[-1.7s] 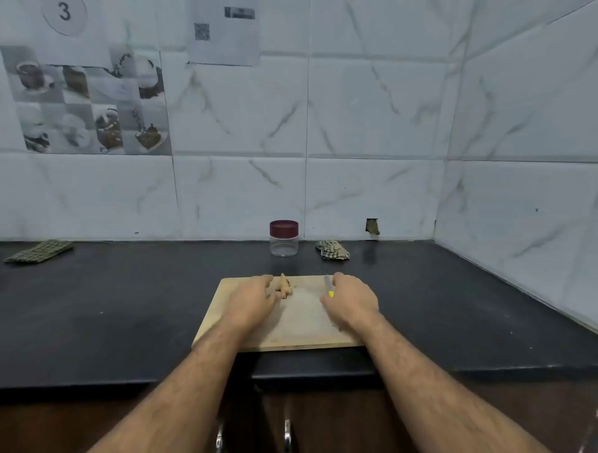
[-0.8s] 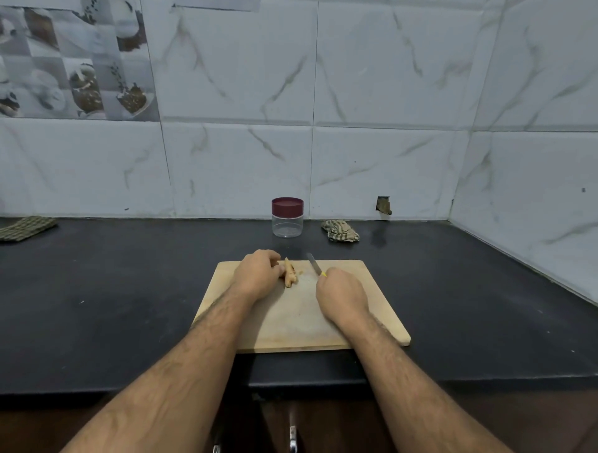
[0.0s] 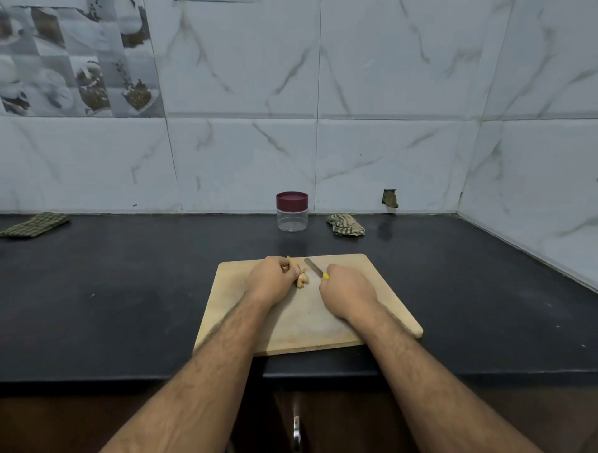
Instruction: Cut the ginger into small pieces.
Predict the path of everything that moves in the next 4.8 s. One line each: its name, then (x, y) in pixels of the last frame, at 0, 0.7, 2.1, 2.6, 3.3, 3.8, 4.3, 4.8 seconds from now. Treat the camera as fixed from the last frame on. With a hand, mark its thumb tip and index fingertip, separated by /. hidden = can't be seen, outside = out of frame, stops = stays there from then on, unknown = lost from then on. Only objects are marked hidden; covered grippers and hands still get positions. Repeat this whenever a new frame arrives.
small knife with yellow handle: (319, 271) (319, 269) (328, 272) (325, 272) (305, 292) (301, 291) (304, 299) (319, 292)
ginger root: (299, 275) (301, 279) (293, 279) (287, 291) stops
left hand: (297, 266)/(296, 271) (301, 272)/(302, 275) (288, 281)/(280, 282) (290, 278)/(278, 290) (293, 279)/(282, 290) (293, 276)/(282, 289) (294, 278)/(282, 290) (286, 276)/(275, 287)
right hand: (332, 273)/(330, 277) (331, 275)/(329, 278) (342, 283)/(338, 284) (341, 289)/(334, 291) (320, 305)/(307, 293) (314, 306)/(305, 299) (317, 313)/(309, 310) (335, 309)/(320, 291)

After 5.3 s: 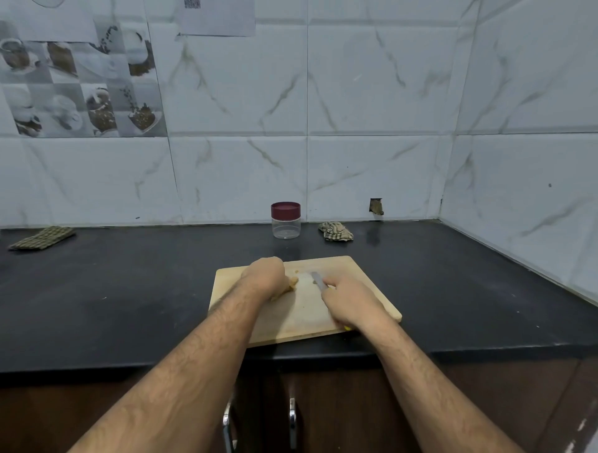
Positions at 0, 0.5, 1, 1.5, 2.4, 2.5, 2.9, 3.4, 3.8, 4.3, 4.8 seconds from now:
small knife with yellow handle: (320, 282) (318, 286) (313, 288) (313, 288) (324, 289) (323, 286) (313, 289) (310, 291) stops
left hand: (293, 276)/(275, 285) (295, 283)/(288, 281) (288, 286)/(288, 275) (288, 285)/(289, 275) (287, 286)/(295, 275) (291, 279)/(295, 271) (291, 284)/(294, 281) stops
right hand: (326, 287)/(317, 293) (331, 298)/(311, 280) (325, 299)/(306, 281) (324, 298)/(308, 281) (337, 302)/(319, 284) (334, 298)/(319, 277) (324, 301)/(310, 278) (320, 304)/(308, 282) (320, 302)/(306, 281) (318, 302)/(305, 282) (322, 306)/(306, 294)

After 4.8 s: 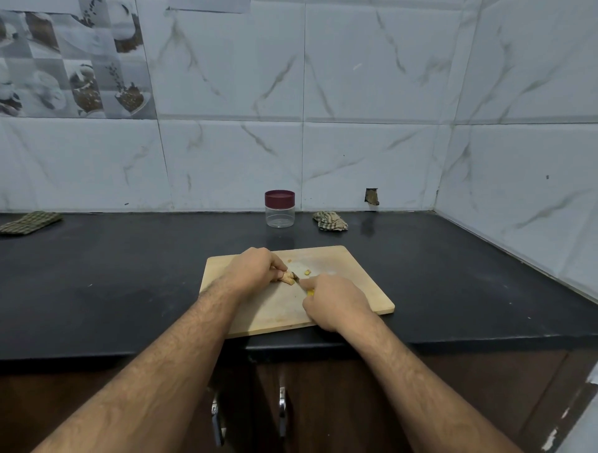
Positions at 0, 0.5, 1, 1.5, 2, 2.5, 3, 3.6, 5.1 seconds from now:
small knife with yellow handle: (302, 284) (307, 283) (305, 282) (308, 280) (310, 280) (309, 287) (302, 279) (290, 269) (308, 283)
right hand: (314, 295)/(298, 284) (321, 296)/(304, 277) (318, 292)/(300, 270) (322, 289)/(299, 272) (322, 287)/(303, 272) (323, 298)/(304, 280) (314, 288)/(296, 267) (305, 274)/(296, 277) (321, 294)/(305, 286)

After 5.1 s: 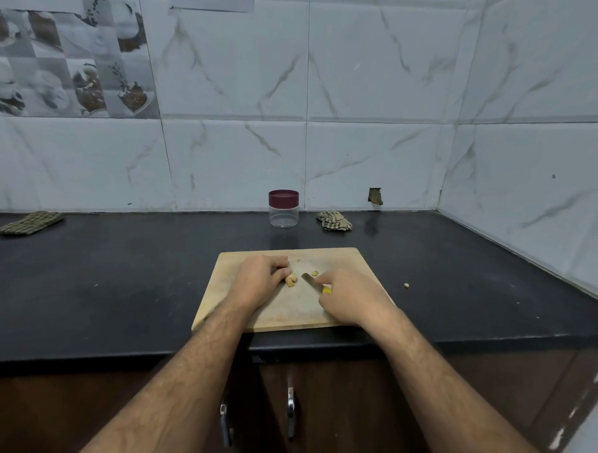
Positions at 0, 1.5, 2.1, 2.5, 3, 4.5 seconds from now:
small knife with yellow handle: (316, 283) (354, 289) (344, 291) (319, 272) (317, 275) (292, 266)
left hand: (287, 267)/(289, 267) (288, 267)/(286, 259) (288, 268)/(288, 262) (276, 263)/(273, 250) (284, 265)/(284, 264) (290, 272)/(286, 271)
right hand: (329, 294)/(312, 286) (368, 302)/(356, 294) (364, 300)/(352, 302) (334, 287)/(332, 291) (333, 289)/(327, 286) (308, 279)/(306, 275)

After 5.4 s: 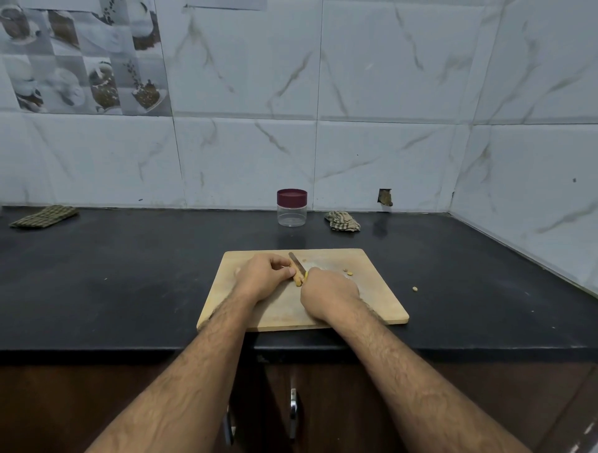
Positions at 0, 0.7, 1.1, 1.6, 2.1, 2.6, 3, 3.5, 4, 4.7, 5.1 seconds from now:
small knife with yellow handle: (300, 266) (311, 266) (313, 267) (313, 268) (310, 271) (313, 273) (313, 275) (311, 275) (304, 272) (318, 277) (336, 278)
ginger root: (297, 276) (293, 273) (294, 273) (291, 277) (296, 278) (299, 277) (299, 277) (300, 277) (296, 277) (283, 277) (316, 276)
left hand: (296, 267)/(295, 270) (285, 270)/(295, 267) (302, 273)/(299, 270) (288, 263)/(285, 276) (301, 275)/(296, 277) (302, 275)/(296, 267) (301, 278)/(299, 273) (302, 280)/(299, 273) (297, 276)/(297, 275) (284, 271)/(280, 273) (299, 261)/(302, 264)
right hand: (315, 282)/(313, 278) (326, 279)/(324, 281) (327, 280)/(325, 282) (327, 281)/(325, 283) (326, 281)/(324, 285) (328, 280)/(328, 284) (325, 282)/(326, 284) (323, 281)/(325, 287) (315, 277)/(318, 278) (336, 291)/(336, 296) (353, 293)/(349, 296)

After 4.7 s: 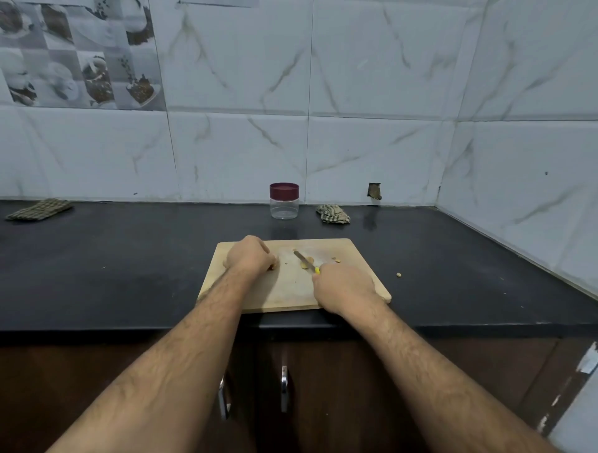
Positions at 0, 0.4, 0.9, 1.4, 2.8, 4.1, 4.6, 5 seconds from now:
small knife with yellow handle: (307, 262) (324, 264) (305, 266) (303, 263) (297, 256) (289, 260) (299, 275) (298, 258)
ginger root: (275, 264) (306, 263) (294, 262) (291, 264) stops
left hand: (276, 259)/(272, 260) (290, 249)/(293, 252) (292, 250)/(293, 255) (288, 258)/(289, 257) (281, 265)/(281, 255) stops
right hand: (324, 275)/(324, 281) (340, 277)/(336, 280) (319, 280)/(315, 286) (318, 275)/(313, 279) (309, 270)/(310, 273) (302, 271)/(300, 274) (318, 298)/(314, 290) (312, 275)/(309, 276)

